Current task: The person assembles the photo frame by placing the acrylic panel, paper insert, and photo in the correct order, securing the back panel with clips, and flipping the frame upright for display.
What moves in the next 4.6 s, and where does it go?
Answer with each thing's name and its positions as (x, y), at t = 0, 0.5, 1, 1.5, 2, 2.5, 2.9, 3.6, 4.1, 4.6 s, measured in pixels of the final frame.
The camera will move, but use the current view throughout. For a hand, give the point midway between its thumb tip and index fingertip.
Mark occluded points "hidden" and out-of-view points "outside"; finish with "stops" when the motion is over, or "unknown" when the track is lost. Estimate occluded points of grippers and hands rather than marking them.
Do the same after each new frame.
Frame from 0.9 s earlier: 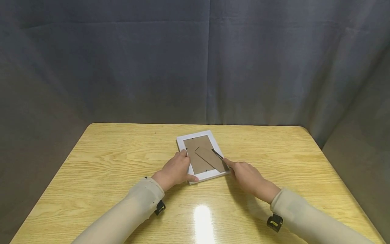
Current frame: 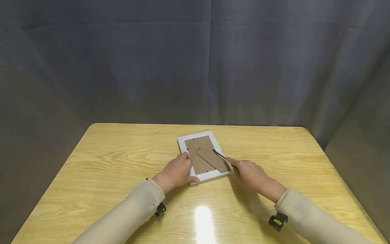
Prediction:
black and yellow screwdriver: (232, 165) (232, 164) (232, 166) (229, 171) (227, 174) (226, 180) stops
right hand: (228, 161) (228, 160) (228, 163) (227, 166) (225, 171) (225, 177) (224, 177) (223, 178) (222, 178) (226, 177)

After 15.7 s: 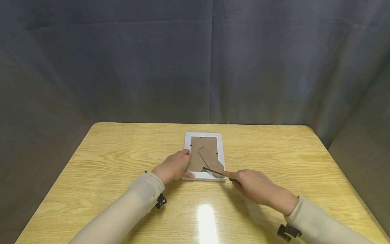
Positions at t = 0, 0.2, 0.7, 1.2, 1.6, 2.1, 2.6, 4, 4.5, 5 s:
black and yellow screwdriver: (229, 177) (230, 175) (233, 170) (239, 163) (242, 160) (250, 157) (255, 155) (267, 158) (269, 160) (270, 163)
right hand: (227, 174) (228, 172) (230, 166) (235, 159) (238, 157) (245, 154) (253, 154) (262, 156) (264, 158) (265, 160)

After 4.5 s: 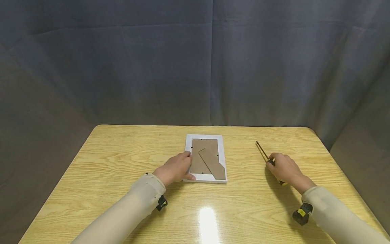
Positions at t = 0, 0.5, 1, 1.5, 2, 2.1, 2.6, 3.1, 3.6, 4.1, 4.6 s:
left hand: (195, 168) (194, 169) (195, 169) (194, 169) (195, 168) (195, 167) (195, 160) (192, 155) (189, 166) (191, 165) unknown
right hand: (264, 159) (266, 162) (267, 163) (267, 163) (267, 161) (267, 160) (258, 149) (233, 157) (224, 168) (223, 169) unknown

